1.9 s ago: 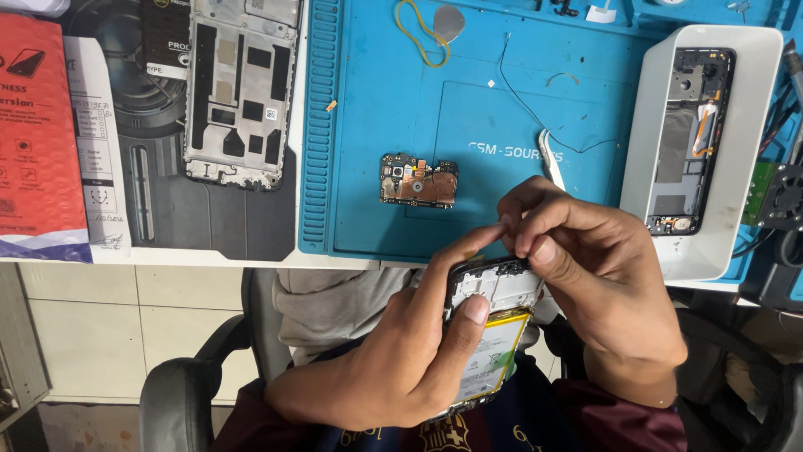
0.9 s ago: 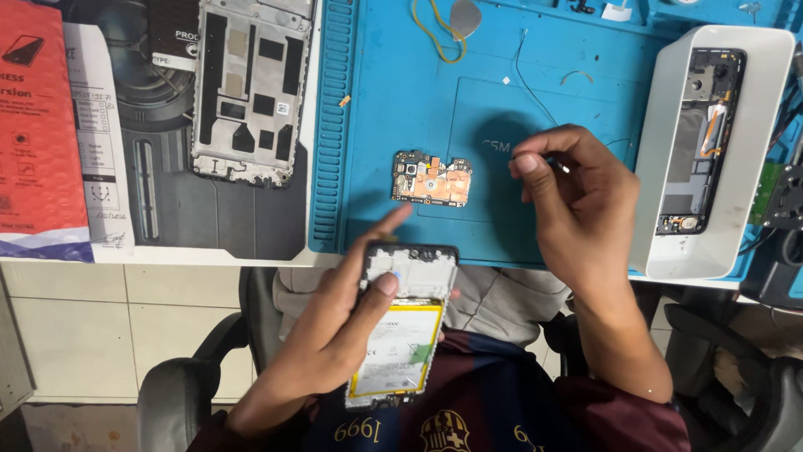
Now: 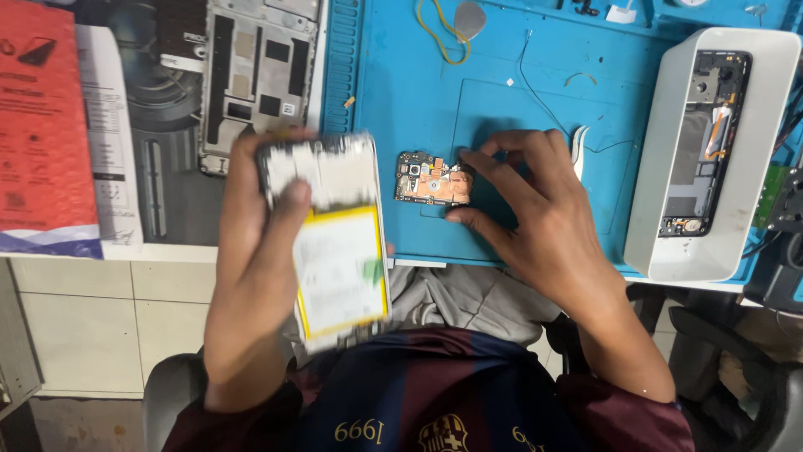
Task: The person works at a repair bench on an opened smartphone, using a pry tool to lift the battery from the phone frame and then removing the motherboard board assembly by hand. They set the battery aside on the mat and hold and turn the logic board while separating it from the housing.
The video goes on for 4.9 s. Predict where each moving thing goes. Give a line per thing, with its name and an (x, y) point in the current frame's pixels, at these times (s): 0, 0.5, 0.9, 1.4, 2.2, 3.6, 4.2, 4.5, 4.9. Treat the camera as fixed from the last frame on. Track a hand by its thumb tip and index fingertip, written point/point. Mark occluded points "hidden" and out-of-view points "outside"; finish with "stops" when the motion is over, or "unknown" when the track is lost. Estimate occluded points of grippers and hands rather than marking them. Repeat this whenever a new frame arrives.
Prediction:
opened phone with yellow-edged battery: (331, 245) (405, 169) (422, 168) (432, 162) stops
logic board with copper foil: (434, 180) (571, 192) (641, 197) (653, 190) (660, 208) (676, 259) (684, 259) (681, 258) (670, 253)
left hand: (306, 178)/(308, 141) (382, 95)/(375, 40) (438, 121)/(359, 30) (452, 171)/(370, 72) (513, 182)/(517, 171) (629, 259)/(637, 250) (609, 249)/(619, 235) (616, 244)/(624, 228) (641, 256)/(646, 229)
right hand: (453, 219)/(468, 157) (571, 222)/(640, 184) (700, 229)/(601, 205) (714, 222)/(612, 208) (712, 226)/(614, 236) (728, 268)/(626, 250) (731, 275)/(618, 279) (730, 274)/(622, 281) (724, 267)/(628, 259)

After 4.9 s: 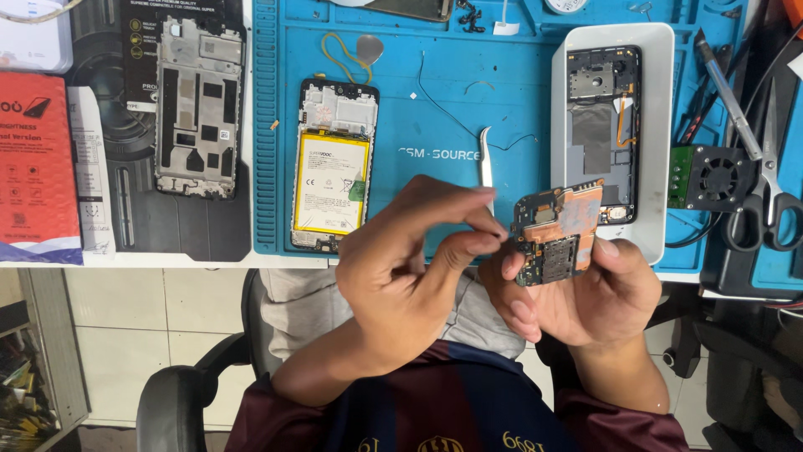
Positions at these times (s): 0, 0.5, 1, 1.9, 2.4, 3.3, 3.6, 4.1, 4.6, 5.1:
logic board with copper foil: (556, 232) (547, 252) (531, 277) (527, 271) (524, 268) (509, 272) (504, 271) (491, 261) (480, 219) (474, 219)
left hand: (493, 229)/(478, 200) (481, 262)/(463, 195) (472, 284)/(476, 188) (477, 289)/(485, 196) (477, 286)/(484, 193) (469, 291)/(473, 205) (474, 292)/(477, 209) (467, 283)/(461, 227) (469, 259)/(453, 216) (468, 260)/(445, 232)
right hand: (612, 242)/(521, 242) (627, 249)/(532, 266) (613, 270)/(508, 275) (610, 263)/(507, 273) (606, 249)/(508, 273) (584, 263)/(515, 298) (583, 269)/(514, 303) (568, 258)/(499, 271) (492, 263)/(501, 253) (491, 260)/(496, 243)

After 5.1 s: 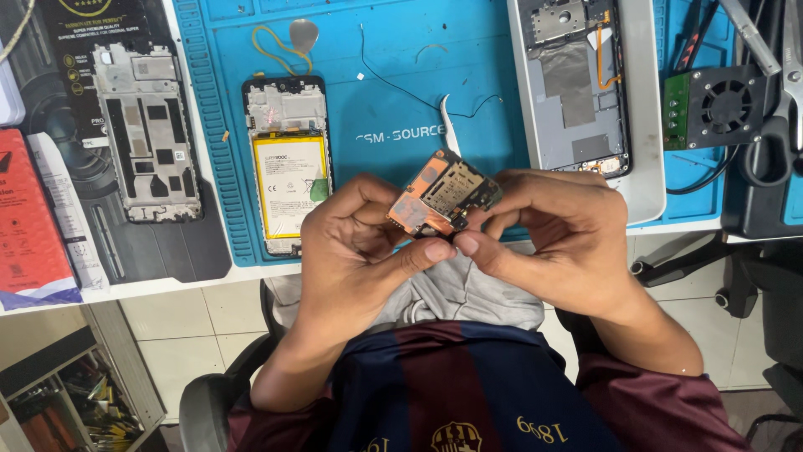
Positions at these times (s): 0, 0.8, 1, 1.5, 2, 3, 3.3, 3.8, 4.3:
logic board with copper foil: (444, 197) (463, 186) (463, 185) (462, 193) (484, 206) (480, 197) (473, 188) (477, 184) (470, 184)
left hand: (444, 243)/(415, 216) (457, 243)/(427, 209) (458, 244)/(428, 203) (456, 243)/(430, 200) (472, 263)/(459, 215) (457, 248)/(429, 204) (465, 246)/(428, 193) (464, 248)/(428, 208) (457, 246)/(428, 199)
right hand: (469, 239)/(472, 220) (491, 221)/(496, 212) (489, 220)/(495, 211) (503, 206)/(504, 153) (532, 217)/(544, 177) (500, 248)/(546, 171) (491, 224)/(541, 149) (495, 221)/(549, 149) (497, 225)/(529, 145)

